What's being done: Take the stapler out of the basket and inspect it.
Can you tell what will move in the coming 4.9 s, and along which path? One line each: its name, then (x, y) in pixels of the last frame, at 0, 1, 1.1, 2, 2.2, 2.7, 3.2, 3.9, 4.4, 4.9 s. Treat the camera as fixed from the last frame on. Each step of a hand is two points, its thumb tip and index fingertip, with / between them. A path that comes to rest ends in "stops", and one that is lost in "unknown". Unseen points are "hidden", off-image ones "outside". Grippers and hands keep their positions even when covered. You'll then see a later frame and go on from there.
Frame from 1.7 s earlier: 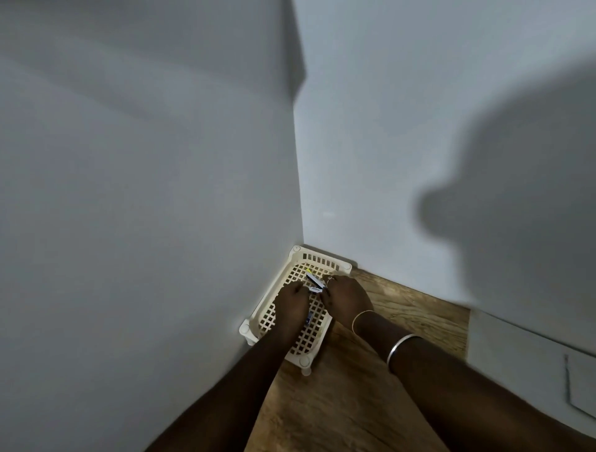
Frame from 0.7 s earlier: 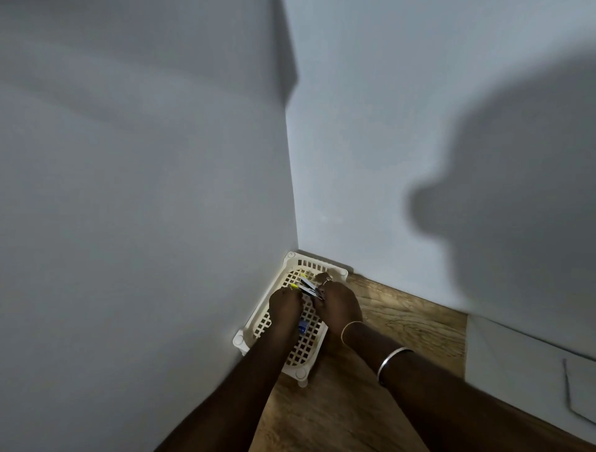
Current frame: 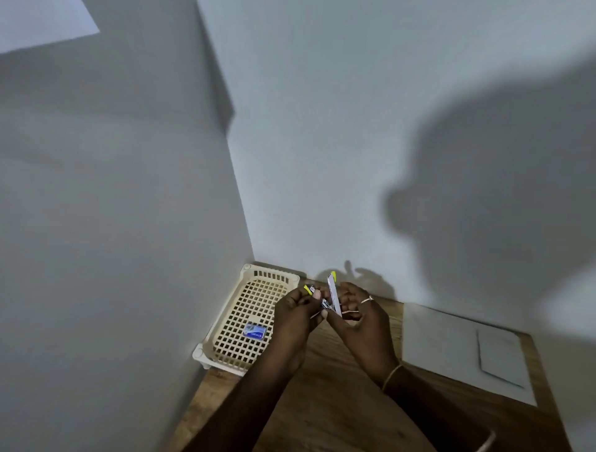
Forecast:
yellow and silver stapler: (329, 298) (432, 306) (436, 307) (448, 306) (448, 306) (446, 307) (447, 308) (440, 312) (439, 329) (438, 332)
left hand: (321, 295)/(326, 294) (396, 263)/(409, 258) (401, 261)/(413, 257) (428, 257)/(448, 249) (430, 256)/(447, 250) (431, 261)/(446, 250) (431, 267)/(453, 261) (427, 266)/(443, 256) (428, 293)/(451, 283) (430, 300)/(452, 286)
right hand: (325, 311)/(333, 292) (433, 333)/(452, 332) (438, 335)/(455, 334) (454, 280)/(435, 258) (454, 282)/(439, 267) (455, 284)/(438, 260) (458, 280)/(442, 246) (459, 288)/(442, 278) (445, 300)/(437, 294) (443, 305)/(438, 302)

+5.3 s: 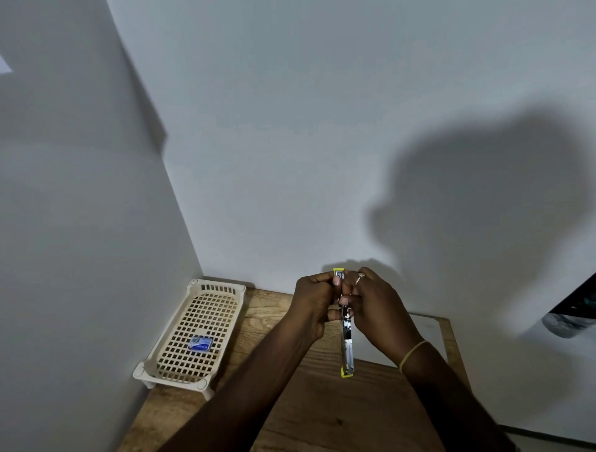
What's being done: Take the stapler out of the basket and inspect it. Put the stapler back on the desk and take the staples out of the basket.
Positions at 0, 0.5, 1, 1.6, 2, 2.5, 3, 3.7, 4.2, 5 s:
yellow and silver stapler: (346, 322) (353, 321) (356, 324) (351, 280) (353, 280) (347, 274) (343, 276) (350, 357) (348, 386) (343, 384)
left hand: (339, 294)/(352, 282) (345, 296)/(356, 282) (345, 301)/(358, 291) (342, 252)/(355, 240) (341, 256)/(354, 240) (333, 249)/(347, 235) (327, 246)/(338, 235) (329, 334)/(329, 341) (332, 366)/(330, 369) (328, 366)/(326, 371)
right hand: (351, 303)/(340, 294) (359, 304)/(348, 297) (364, 313)/(351, 307) (362, 278)/(358, 268) (358, 268)/(345, 256) (358, 281)/(348, 276) (332, 304)/(338, 302) (354, 375)/(354, 379) (351, 411)/(355, 417) (346, 397)/(355, 409)

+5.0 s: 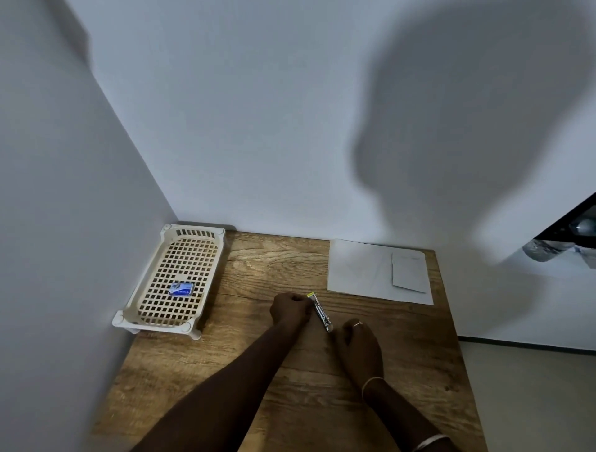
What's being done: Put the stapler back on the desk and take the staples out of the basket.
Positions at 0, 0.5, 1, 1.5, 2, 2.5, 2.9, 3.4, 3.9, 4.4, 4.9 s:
yellow and silver stapler: (326, 321) (309, 336) stops
small blue staple box: (182, 289) (182, 289) (182, 289) (179, 287) (205, 241) (260, 208) (272, 230) (276, 240) (277, 245) (279, 250) (281, 253)
left hand: (314, 301)/(311, 306) (239, 261)/(237, 254) (167, 284)/(166, 269) (164, 289)/(169, 280) (199, 246)/(199, 238) (255, 211)/(252, 202) (269, 227)/(272, 224) (272, 234)/(274, 231) (272, 240)/(276, 235) (274, 246)/(278, 239) (277, 253)/(279, 245)
right hand: (331, 328)/(340, 337) (285, 268)/(289, 273) (198, 275)/(198, 262) (189, 289)/(188, 284) (209, 251)/(211, 233) (260, 220)/(272, 207) (275, 246)/(279, 236) (286, 257)/(293, 262) (291, 262)/(283, 249) (294, 257)/(290, 259) (289, 264)/(291, 262)

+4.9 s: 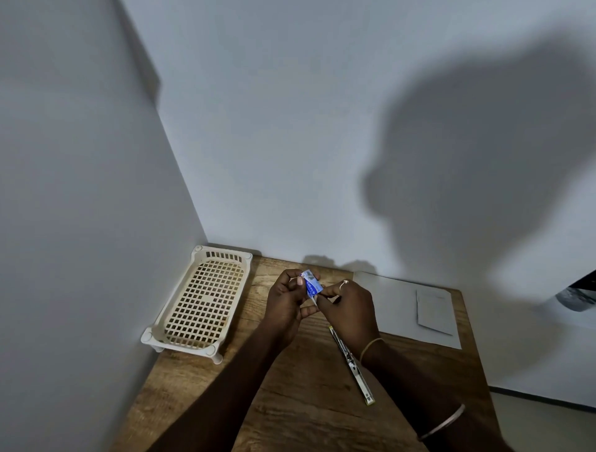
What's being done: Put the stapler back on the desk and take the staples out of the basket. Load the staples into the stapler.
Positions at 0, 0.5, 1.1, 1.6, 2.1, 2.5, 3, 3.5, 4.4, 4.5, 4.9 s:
small blue staple box: (312, 284) (312, 286) (311, 294) (309, 293) (299, 290) (282, 295) (213, 297) (207, 304) (213, 307) stops
strip of metal staples: hidden hidden hidden hidden hidden (305, 304) (324, 316) (280, 311) hidden hidden hidden
left hand: (307, 284)/(311, 277) (307, 288)/(310, 281) (302, 287)/(308, 286) (299, 284)/(306, 284) (291, 283)/(297, 279) (288, 302)/(285, 289) (227, 291)/(217, 296) (225, 301)/(212, 304) (288, 301)/(286, 288) (313, 312)/(312, 304) (332, 344)/(336, 347)
right hand: (319, 295)/(321, 294) (319, 299)/(322, 302) (332, 299)/(339, 302) (319, 303)/(320, 298) (311, 301)/(307, 304) (294, 307)/(293, 307) (312, 319)/(310, 313) (273, 314)/(271, 313) (331, 313)/(334, 311) (343, 317)/(346, 316) (350, 343)/(346, 337)

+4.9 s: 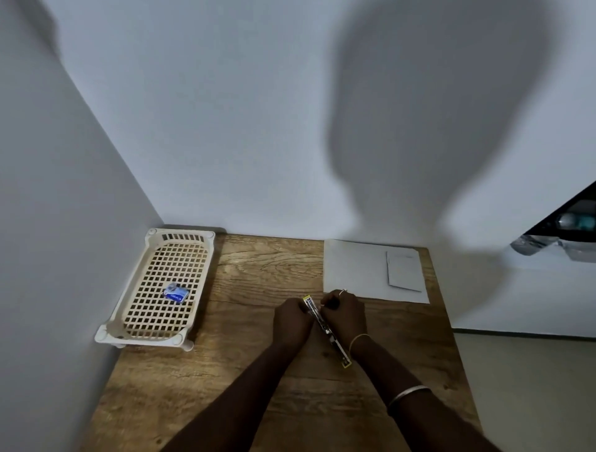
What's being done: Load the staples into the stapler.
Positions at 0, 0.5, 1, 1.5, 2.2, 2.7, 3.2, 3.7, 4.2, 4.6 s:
yellow and silver stapler: (328, 331) (308, 303) (314, 312) (320, 313) (330, 313) (352, 291) (346, 290) (343, 293) (343, 297) (341, 298)
left hand: (306, 315)/(310, 317) (303, 311)/(302, 304) (312, 304)/(308, 303) (318, 309)/(310, 310) (327, 298)/(323, 308) (331, 253)/(329, 259) (327, 249)/(324, 255) (326, 253)/(323, 259) stops
right hand: (325, 312)/(320, 307) (317, 312)/(314, 306) (321, 319)/(317, 314) (325, 327)/(322, 321) (333, 324)/(329, 315) (333, 276)/(341, 262) (330, 274)/(340, 259) (327, 278)/(333, 264) (331, 282)/(329, 276) (331, 285)/(328, 279)

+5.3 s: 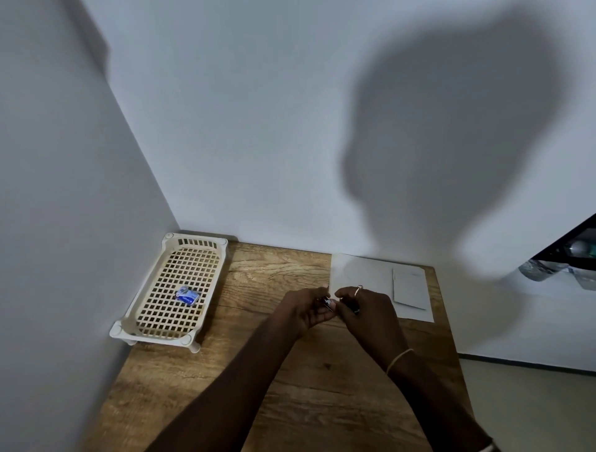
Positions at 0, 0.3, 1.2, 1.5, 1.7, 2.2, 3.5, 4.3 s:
yellow and silver stapler: (335, 303) (327, 317) (321, 323) (327, 328) (329, 334) (330, 316) (332, 295) (328, 337)
left hand: (329, 292)/(331, 298) (326, 303)/(329, 314) (318, 306)/(322, 316) (317, 304)/(322, 315) (313, 299)/(318, 310) (325, 298)/(329, 304) (345, 294)/(339, 293) (320, 341)/(322, 330)
right hand: (332, 302)/(333, 292) (330, 318)/(333, 308) (328, 342)/(320, 321) (321, 337)/(321, 318) (323, 361)/(333, 316) (333, 313)/(333, 310) (330, 307)/(328, 304) (321, 343)/(331, 343)

